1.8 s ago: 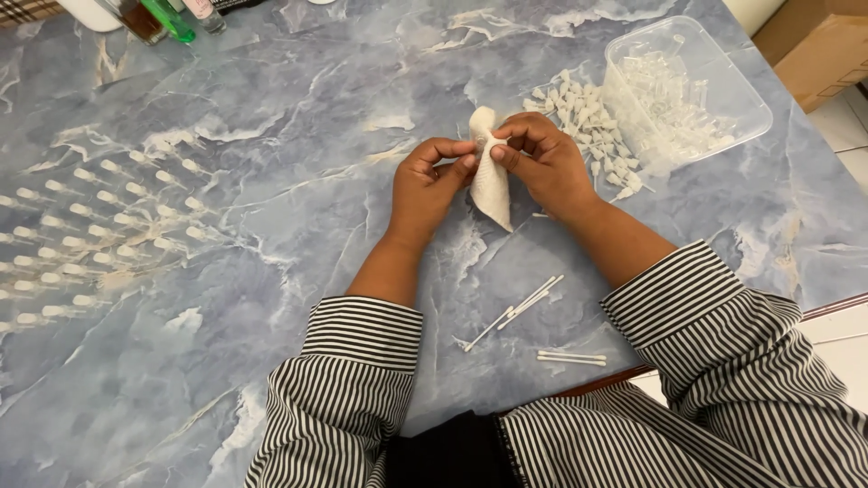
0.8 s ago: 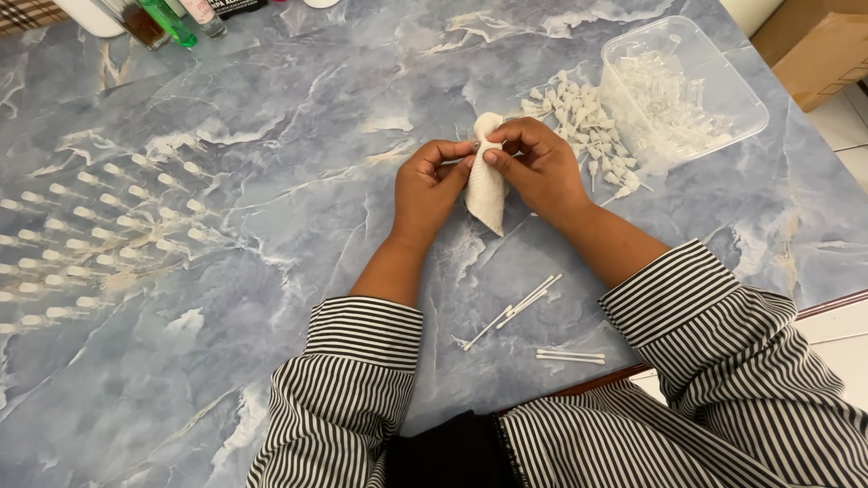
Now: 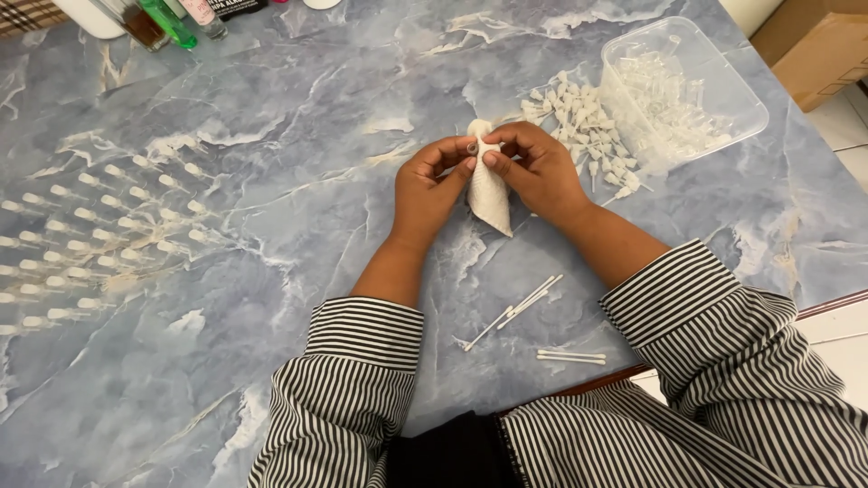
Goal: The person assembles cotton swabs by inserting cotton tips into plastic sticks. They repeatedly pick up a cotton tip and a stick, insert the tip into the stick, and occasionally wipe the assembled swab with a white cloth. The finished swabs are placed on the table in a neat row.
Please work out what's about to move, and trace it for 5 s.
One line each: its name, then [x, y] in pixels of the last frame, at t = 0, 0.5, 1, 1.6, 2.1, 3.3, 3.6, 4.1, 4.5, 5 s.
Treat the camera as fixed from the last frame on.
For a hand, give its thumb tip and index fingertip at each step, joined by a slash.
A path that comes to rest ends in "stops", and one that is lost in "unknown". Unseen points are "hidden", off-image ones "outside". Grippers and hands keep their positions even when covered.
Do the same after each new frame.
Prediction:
white cloth: [488, 183] [493, 190] [494, 193] [494, 187] [494, 196] [471, 307] stops
white cotton swab: hidden hidden hidden hidden hidden [544, 216] [520, 206] [497, 160] [489, 166] [491, 166]
small clear vial: [468, 149] [469, 152] [469, 153] [467, 151] [465, 156] [463, 150] [460, 151] [474, 163] [475, 169] [479, 168]
left hand: [476, 159]/[471, 139] [472, 157]/[468, 141] [473, 155]/[471, 136] [474, 152]/[472, 140] [485, 162]/[476, 145] [475, 156]/[471, 141] [473, 155]/[471, 140] [489, 168]/[490, 152] [492, 177]/[491, 158] [494, 174]/[492, 155]
right hand: [488, 154]/[488, 139] [482, 164]/[482, 137] [483, 161]/[484, 134] [489, 151]/[491, 128] [486, 162]/[488, 143] [555, 217]/[557, 208] [530, 205]/[540, 212] [508, 161]/[517, 163] [496, 165]/[504, 163] [505, 164]/[511, 165]

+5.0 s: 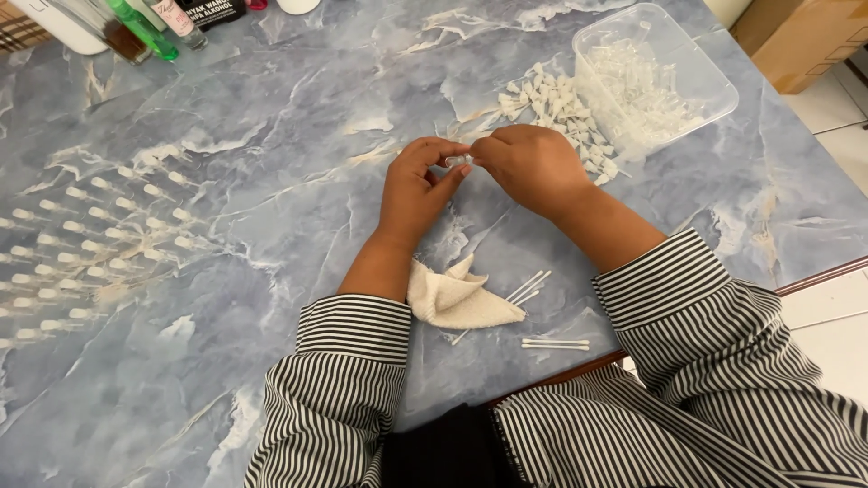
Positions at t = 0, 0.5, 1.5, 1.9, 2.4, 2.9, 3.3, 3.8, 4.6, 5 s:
right hand: [482, 156]/[489, 157] [474, 159]/[489, 156] [477, 166]/[481, 158] [474, 159]/[477, 159] [472, 156]/[474, 157] [474, 156]/[477, 156] [474, 153]/[479, 153] [477, 154]/[479, 153] [481, 156]/[472, 130] [480, 155]/[471, 135]

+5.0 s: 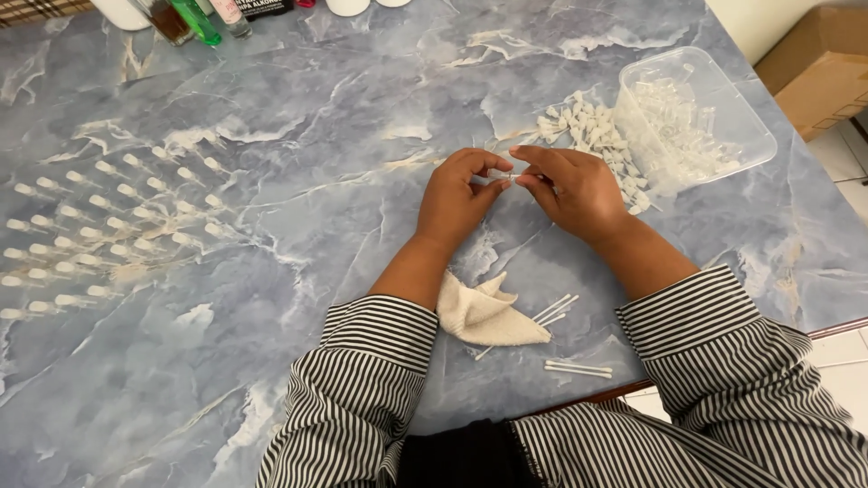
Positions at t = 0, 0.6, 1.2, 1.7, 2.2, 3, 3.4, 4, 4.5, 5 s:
white cotton swab: [515, 176] [518, 176] [517, 182] [515, 180] [506, 181] [513, 180] [523, 172] [506, 272] [512, 276] [512, 276]
small clear vial: [498, 176] [500, 176] [500, 182] [498, 185] [489, 186] [497, 185] [486, 177] [473, 159] [460, 142] [436, 157]
left hand: [508, 182]/[510, 166] [509, 182]/[510, 166] [510, 190]/[511, 173] [501, 193]/[509, 177] [496, 192]/[501, 175] [503, 192]/[506, 174] [491, 184]/[494, 166] [477, 171]/[480, 148] [465, 157]/[461, 132] [443, 169]/[438, 150]
right hand: [523, 173]/[517, 153] [527, 175]/[521, 155] [524, 180]/[521, 160] [519, 183]/[513, 163] [514, 186]/[506, 165] [519, 177]/[520, 142] [534, 170]/[544, 124] [496, 264]/[484, 244] [480, 183]/[477, 139] [447, 189]/[441, 151]

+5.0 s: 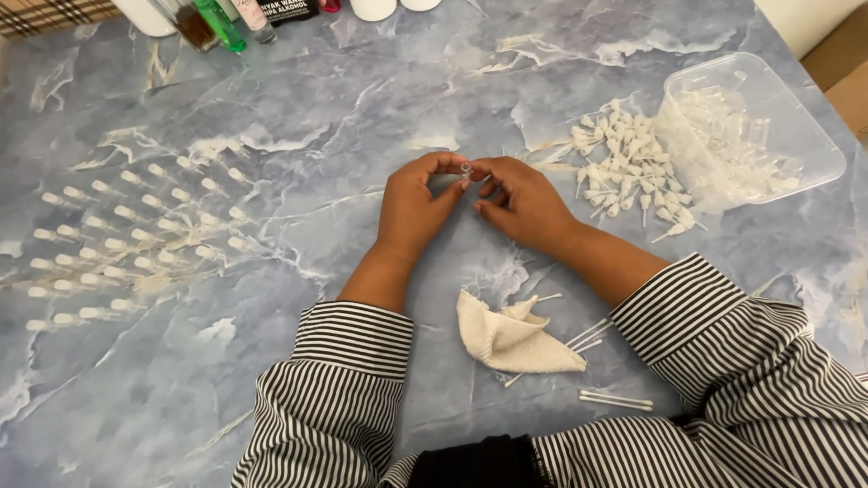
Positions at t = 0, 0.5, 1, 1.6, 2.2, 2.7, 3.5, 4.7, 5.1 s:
translucent white plastic tip: hidden hidden hidden hidden hidden hidden [584, 174] [486, 213] [497, 220]
left hand: [472, 184]/[467, 164] [470, 190]/[465, 169] [469, 191]/[468, 168] [473, 195]/[469, 167] [477, 168]/[448, 124] [602, 175]/[636, 146] [580, 184]/[592, 159] [489, 226]/[493, 193] [501, 236]/[494, 204]
right hand: [476, 204]/[470, 164] [478, 210]/[471, 172] [478, 211]/[469, 170] [479, 210]/[469, 164] [549, 136]/[551, 88] [632, 162]/[629, 139] [601, 186]/[601, 168] [506, 233]/[501, 227] [510, 227]/[505, 205]

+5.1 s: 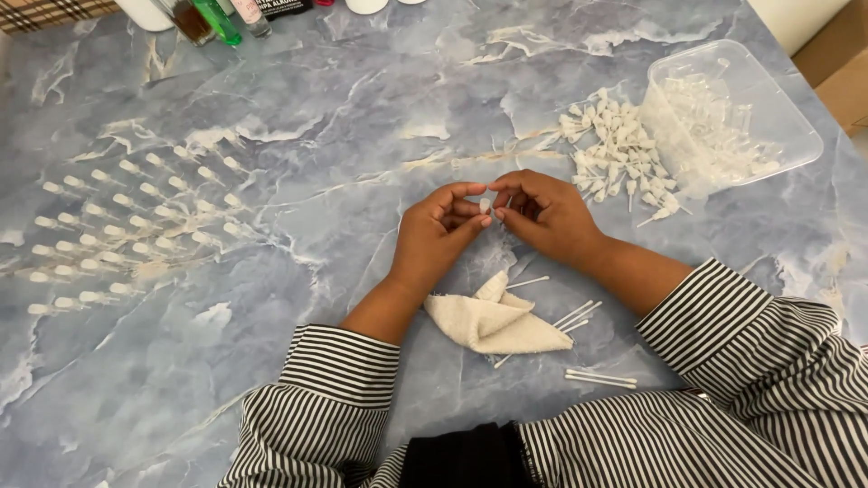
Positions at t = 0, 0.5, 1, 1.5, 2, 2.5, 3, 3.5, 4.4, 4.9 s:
left hand: [487, 220]/[481, 189] [496, 222]/[489, 193] [488, 217]/[485, 192] [485, 216]/[484, 190] [487, 218]/[485, 192] [488, 218]/[486, 194] [490, 220]/[488, 195] [481, 216]/[485, 190] [489, 220]/[496, 193] [491, 223]/[498, 194]

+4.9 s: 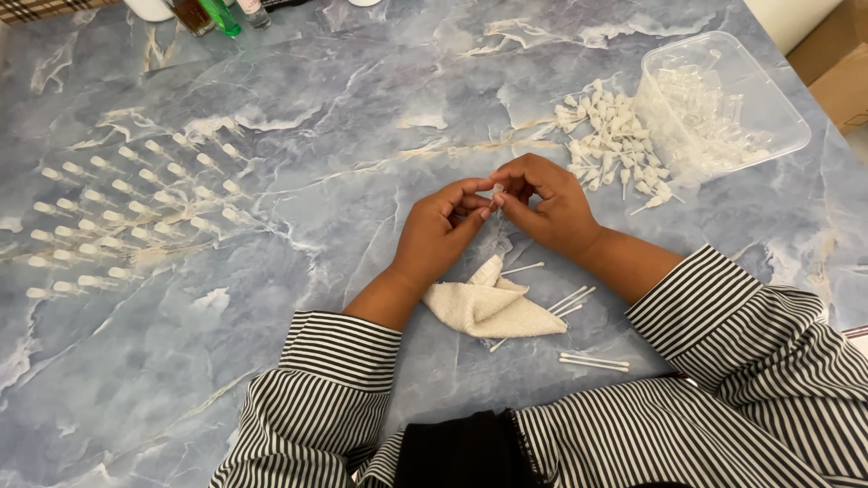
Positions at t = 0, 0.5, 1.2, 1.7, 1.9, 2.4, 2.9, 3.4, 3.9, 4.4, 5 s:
white cotton swab: [521, 268] [521, 268] [521, 268] [521, 268] [521, 268] [521, 268] [521, 268] [521, 268] [512, 259] [508, 221] [509, 182]
right hand: [495, 194]/[495, 177] [487, 206]/[493, 194] [499, 191]/[501, 177] [490, 193]/[486, 181] [489, 196]/[483, 184] [488, 204]/[494, 192] [492, 200]/[493, 182] [497, 255]/[500, 246] [510, 265]/[515, 257] [525, 222]/[531, 221] [519, 178]/[513, 178]

